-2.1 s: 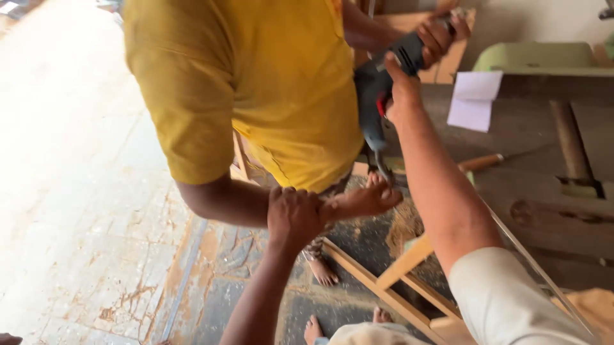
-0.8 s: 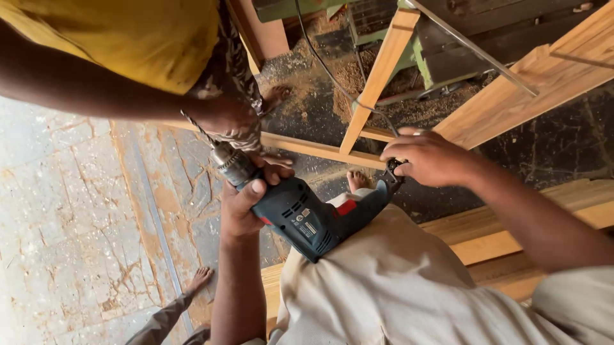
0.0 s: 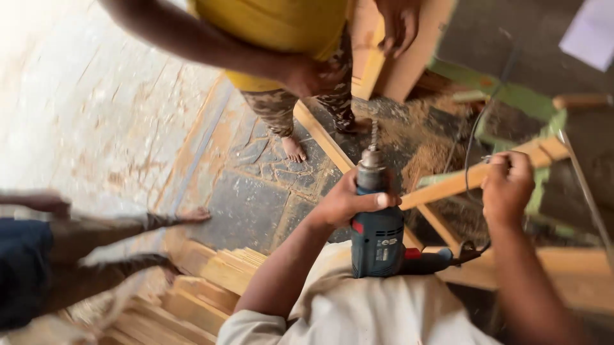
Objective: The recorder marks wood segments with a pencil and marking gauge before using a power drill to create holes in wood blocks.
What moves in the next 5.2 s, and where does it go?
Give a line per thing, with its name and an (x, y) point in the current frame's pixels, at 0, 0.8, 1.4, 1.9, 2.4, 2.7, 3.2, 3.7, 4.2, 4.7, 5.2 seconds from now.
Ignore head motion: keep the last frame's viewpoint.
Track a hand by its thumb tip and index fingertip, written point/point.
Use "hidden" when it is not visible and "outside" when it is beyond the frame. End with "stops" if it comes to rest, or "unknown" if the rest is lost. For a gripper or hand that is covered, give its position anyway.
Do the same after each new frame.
blue corded power drill: (377, 235) (376, 220) (375, 223) (398, 205) (413, 219) (409, 216) (383, 204) (367, 216) (384, 211) (371, 231) (368, 241)
short twist drill bit: (374, 132) (383, 113) (391, 112) (390, 106) (399, 122) (409, 122) (383, 107) (495, 79) (532, 67) stops
long spade drill bit: hidden hidden (289, 89) (289, 89) (289, 89) (289, 89) (289, 89) (314, 100) (339, 110) (358, 120) (288, 145)
small metal chuck key: (497, 159) (406, 145) hidden hidden (543, 74) stops
left hand: (389, 199)/(393, 180) (374, 145)/(390, 149) (373, 128)/(394, 152) (390, 147)/(397, 153) (390, 155)/(408, 159) (397, 157)/(416, 159) (388, 159)/(391, 149) (352, 165)/(351, 158) (372, 163)/(367, 144) (376, 188)/(370, 160) (379, 207)/(381, 179)
right hand: (493, 164)/(492, 170) (399, 148)/(404, 150) (380, 155)/(400, 141) (510, 84)/(509, 85) (431, 134)/(408, 139) (417, 140)/(389, 147) (386, 109)/(377, 123) (490, 79)/(496, 71) (348, 112)/(341, 97) (410, 113)/(409, 108) (402, 142)/(395, 129)

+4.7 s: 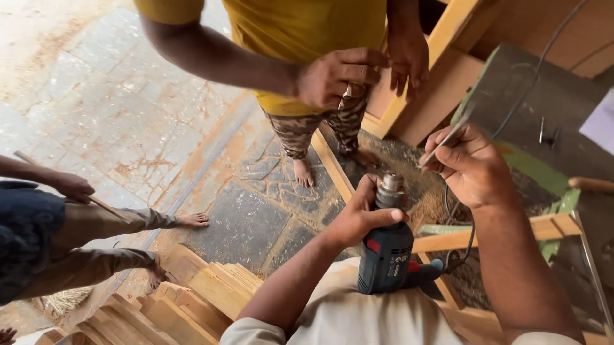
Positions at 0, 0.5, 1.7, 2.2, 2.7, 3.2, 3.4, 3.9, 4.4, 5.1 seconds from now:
long spade drill bit: (444, 142) (416, 148) (376, 138) (367, 140) (359, 149) (376, 149) (383, 146) (388, 136) (403, 142) (408, 137)
left hand: (398, 212)/(393, 186) (402, 228)/(403, 204) (372, 182)/(385, 174) (389, 206)/(383, 185) (392, 207)/(379, 190) (368, 175)/(390, 170) (375, 171)/(390, 176) (379, 147)/(391, 169) (413, 192)/(409, 158) (393, 184)/(392, 185)
right hand: (440, 149)/(441, 144) (433, 173)/(428, 160) (409, 281)/(406, 257) (409, 290)/(402, 253) (400, 289)/(408, 258) (406, 297)/(415, 262) (413, 298)/(419, 262) (416, 294)/(419, 263) (421, 287)/(424, 259) (438, 280)/(425, 251)

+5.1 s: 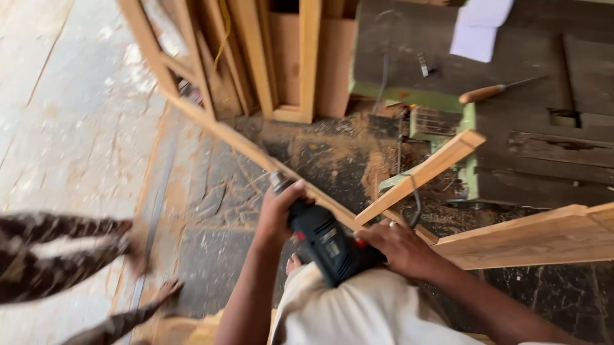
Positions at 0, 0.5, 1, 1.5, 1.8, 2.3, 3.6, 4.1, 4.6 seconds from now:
blue corded power drill: (324, 241) (328, 259) (332, 229) (317, 261) (307, 276) (304, 286) (326, 252) (331, 298) (263, 289)
long spade drill bit: (257, 158) (243, 195) (257, 155) (270, 161) (269, 167) (265, 176) (259, 166) (208, 253) (160, 334)
small metal chuck key: (435, 71) (429, 75) (397, 99) (285, 217) (265, 239) (267, 247) hidden hidden hidden
left hand: (299, 185)/(302, 185) (283, 225)/(283, 217) (266, 189)/(289, 172) (275, 198)/(296, 189) (273, 208)/(292, 198) (271, 215)/(292, 211) (269, 198)/(291, 195) (241, 286)/(254, 267) (180, 327)/(194, 309)
right hand: (384, 247)/(361, 228) (427, 85)/(428, 73) (394, 97)/(395, 101) (312, 213)/(297, 215) (290, 235)/(290, 237) (292, 246)/(287, 243) (368, 153)/(374, 148) unknown

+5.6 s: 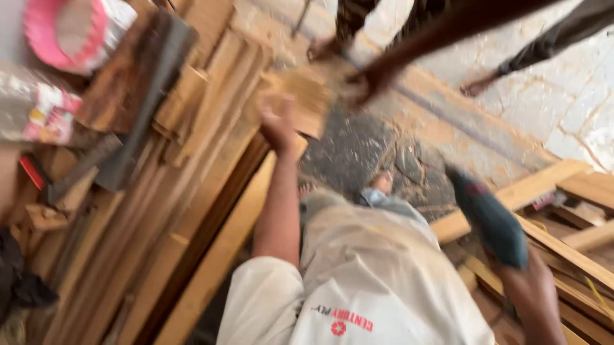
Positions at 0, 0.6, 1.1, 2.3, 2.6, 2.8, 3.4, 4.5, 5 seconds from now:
blue corded power drill: (487, 216) (471, 164) (535, 204) (483, 178) (477, 169) (479, 166) (485, 167) (484, 163) (489, 159)
long spade drill bit: hidden (441, 118) hidden hidden (476, 145) (476, 143) hidden hidden (486, 135)
small square wood block: (299, 103) (376, 137) (458, 128) (453, 149) stops
left hand: (286, 101)/(279, 101) (350, 144)/(350, 141) (434, 135)/(428, 131) (433, 172)/(429, 174) (447, 164)/(444, 165) (468, 151)/(464, 154) (499, 165)/(491, 167) (499, 158)/(490, 162) (505, 159)/(503, 159)
right hand: (490, 266)/(500, 250) (478, 196)/(489, 180) (530, 223)/(549, 221) (474, 186)/(487, 187) (469, 179)/(481, 180) (473, 176)/(488, 175) (475, 167)/(491, 170) (474, 166)/(493, 165) (475, 173)/(487, 175)

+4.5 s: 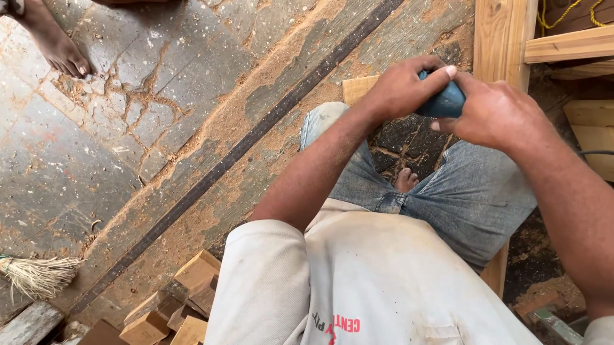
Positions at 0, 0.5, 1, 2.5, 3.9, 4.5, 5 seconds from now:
blue corded power drill: (441, 98) (441, 99) (450, 72) (460, 72) (460, 55) (579, 82) outside
long spade drill bit: hidden (376, 69) (390, 32) (400, 36) (395, 25) (465, 21) (508, 19)
small square wood block: (361, 91) (361, 91) (361, 91) (361, 91) (361, 91) (383, 88) outside
left hand: (451, 69)/(446, 73) (471, 89)/(465, 86) (491, 52)/(482, 51) (505, 53)/(494, 49) (499, 42)/(489, 34) (388, 107)/(380, 74) (394, 56)/(358, 37)
right hand: (438, 129)/(458, 72) (461, 147)/(478, 102) (490, 137)/(499, 81) (517, 131)/(509, 82) (513, 105)/(499, 58) (594, 142)/outside outside

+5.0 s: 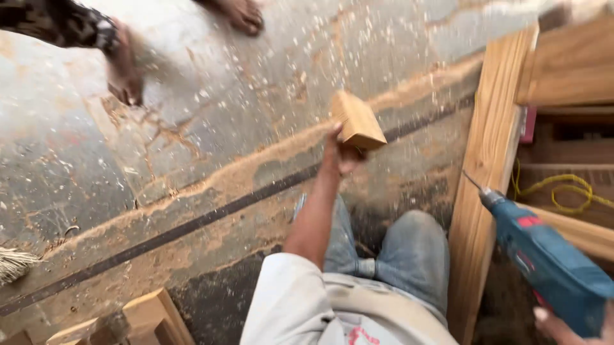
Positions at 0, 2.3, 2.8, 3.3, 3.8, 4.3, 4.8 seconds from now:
blue corded power drill: (552, 264) (456, 275) (483, 334) (479, 307) (488, 187) (450, 176) (442, 192)
long spade drill bit: (471, 179) (390, 208) (413, 243) (412, 226) (428, 119) (402, 115) (388, 131)
small square wood block: (358, 120) (347, 142) stops
left hand: (377, 177)/(356, 152) (205, 140)/(379, 18) (302, 184)/(324, 178) (336, 191)/(331, 182) (341, 158)/(335, 138) (387, 120)/(371, 77) (311, 101)/(298, 88)
right hand: (562, 319)/(582, 290) (447, 311)/(460, 289) outside/(490, 341) outside/(489, 318) (485, 213)/(472, 199) (459, 193)/(441, 193) outside/(552, 133)

